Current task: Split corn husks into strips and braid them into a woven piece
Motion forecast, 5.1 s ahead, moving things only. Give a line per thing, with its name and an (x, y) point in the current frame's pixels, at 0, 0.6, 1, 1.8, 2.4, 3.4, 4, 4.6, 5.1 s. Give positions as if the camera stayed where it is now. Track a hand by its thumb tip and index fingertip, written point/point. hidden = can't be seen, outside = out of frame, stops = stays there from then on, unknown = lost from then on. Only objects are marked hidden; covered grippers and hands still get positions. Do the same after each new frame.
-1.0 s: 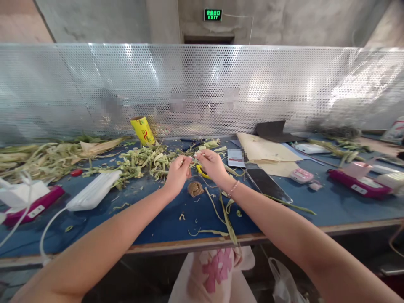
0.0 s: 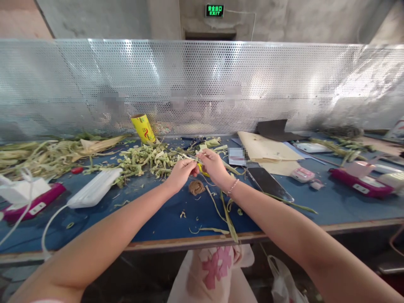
left hand: (197, 163)/(197, 173) (197, 160)/(195, 163) (197, 161)/(198, 160) (189, 152)/(187, 155) (191, 155)/(191, 156) (196, 162)/(195, 161) (198, 165)/(193, 161) (197, 162)/(196, 163) (196, 161)/(193, 162)

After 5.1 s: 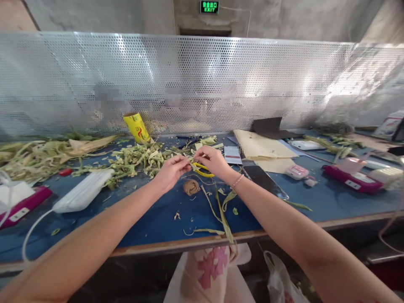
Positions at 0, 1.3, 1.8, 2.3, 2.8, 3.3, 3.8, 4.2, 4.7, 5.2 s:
left hand: (191, 161)/(187, 162) (187, 163)/(184, 167) (189, 164)/(185, 169) (191, 167)/(188, 169) (188, 163)/(186, 168) (192, 164)/(192, 171) (194, 161)/(193, 164) (192, 164)/(191, 165) stops
right hand: (196, 158)/(195, 160) (189, 158)/(192, 161) (192, 157)/(192, 157) (189, 161)/(187, 161) (189, 161)/(186, 161) (190, 159)/(186, 160) (191, 158)/(190, 160) (190, 161)/(190, 162) (193, 160)/(190, 158) (191, 161)/(193, 158)

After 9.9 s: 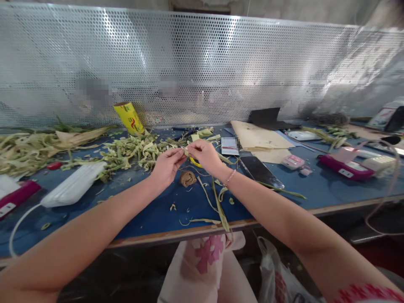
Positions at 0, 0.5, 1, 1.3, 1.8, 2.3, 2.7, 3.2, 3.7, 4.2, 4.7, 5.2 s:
left hand: (185, 151)/(183, 150) (186, 150)/(184, 151) (187, 150)/(183, 151) (185, 148)/(183, 150) (184, 147)/(180, 148) (185, 150)/(182, 149) (186, 150)/(183, 148) (185, 151)/(183, 148) (185, 151)/(182, 148) (184, 153)/(183, 149) (182, 156)/(184, 148) (180, 145)/(179, 150)
right hand: (186, 148)/(186, 152) (187, 150)/(185, 147) (193, 146)/(187, 144) (191, 146)/(189, 144) (186, 152)/(186, 148) (185, 150)/(186, 149) (186, 148)/(184, 149) (186, 149)/(182, 149) (187, 147)/(184, 145) (186, 147)/(183, 146) (187, 146)/(184, 146) (185, 148)/(180, 149)

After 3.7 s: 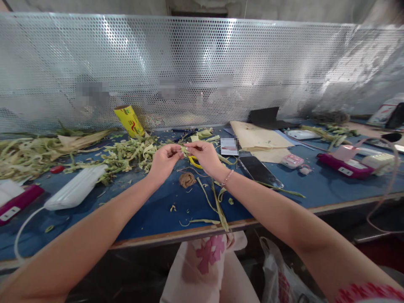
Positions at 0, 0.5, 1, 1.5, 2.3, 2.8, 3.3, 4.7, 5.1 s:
left hand: (185, 153)/(181, 150) (184, 155)/(183, 150) (181, 157)/(183, 149) (179, 147)/(179, 152) (175, 148)/(174, 150) (177, 150)/(177, 153) stops
right hand: (186, 149)/(183, 147) (186, 149)/(183, 147) (187, 148)/(183, 147) (185, 150)/(179, 151) (181, 151)/(181, 147) (186, 146)/(189, 152) stops

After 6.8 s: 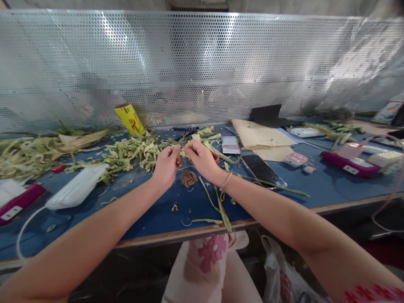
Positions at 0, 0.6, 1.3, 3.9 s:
left hand: (183, 144)/(179, 154) (179, 140)/(173, 149) (175, 140)/(170, 149) (183, 146)/(181, 153)

